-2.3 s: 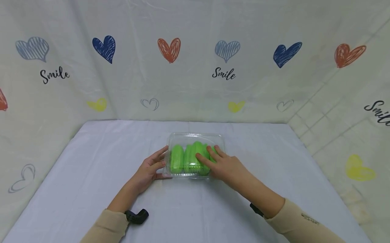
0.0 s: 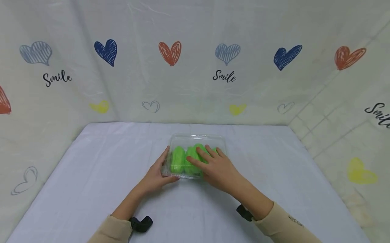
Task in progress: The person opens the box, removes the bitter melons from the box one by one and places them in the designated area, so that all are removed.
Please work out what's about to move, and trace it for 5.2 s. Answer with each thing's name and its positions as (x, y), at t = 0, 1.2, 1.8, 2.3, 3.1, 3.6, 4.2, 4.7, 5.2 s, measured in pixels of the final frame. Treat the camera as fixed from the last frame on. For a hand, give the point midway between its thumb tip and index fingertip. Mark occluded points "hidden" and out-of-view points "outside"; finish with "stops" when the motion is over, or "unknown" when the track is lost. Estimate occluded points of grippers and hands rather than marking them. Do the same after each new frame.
right hand: (201, 165) (206, 163) (213, 158) (212, 155) (225, 142) (229, 134) (233, 126) (235, 125) (233, 128)

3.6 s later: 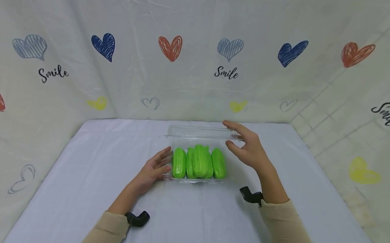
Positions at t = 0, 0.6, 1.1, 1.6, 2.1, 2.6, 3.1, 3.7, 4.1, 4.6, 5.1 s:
right hand: (231, 134) (235, 125) (237, 124) (235, 127) (233, 130) (232, 131) (231, 132) (230, 133) (230, 134) (229, 136) (229, 138)

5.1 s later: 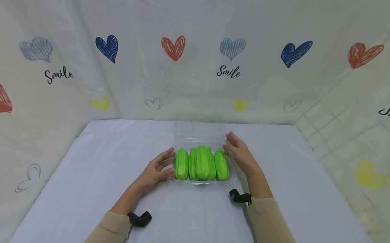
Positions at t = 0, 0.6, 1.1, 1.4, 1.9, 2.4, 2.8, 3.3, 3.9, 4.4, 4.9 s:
green bitter melon: (203, 163) (203, 163) (203, 163) (203, 163) (203, 163) (203, 163) (203, 164) (205, 163) (205, 161) (207, 158) (217, 148)
right hand: (232, 139) (233, 134) (228, 134) (222, 138) (208, 151) (204, 155) (203, 156) (205, 156) (206, 154) (210, 150) (220, 144)

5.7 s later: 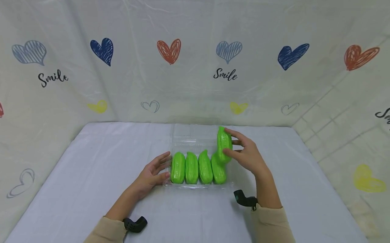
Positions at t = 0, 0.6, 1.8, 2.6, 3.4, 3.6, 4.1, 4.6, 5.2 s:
green bitter melon: (224, 145) (232, 143) (236, 145) (236, 147) stops
right hand: (229, 140) (238, 137) (243, 139) (243, 142) (242, 144) (242, 144) (242, 144) (243, 141) (229, 137)

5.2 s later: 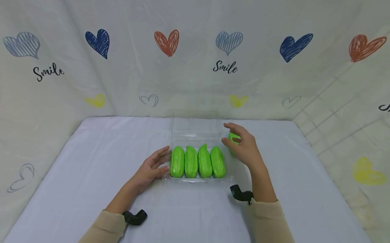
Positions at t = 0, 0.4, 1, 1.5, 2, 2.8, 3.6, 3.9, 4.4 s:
green bitter melon: (218, 162) (218, 162) (218, 162) (218, 162) (218, 162) (215, 163) (213, 158) (214, 154) (209, 156)
right hand: (229, 132) (214, 138) (207, 146) (208, 149) (209, 151) (210, 163) (210, 151) (212, 145) (213, 143)

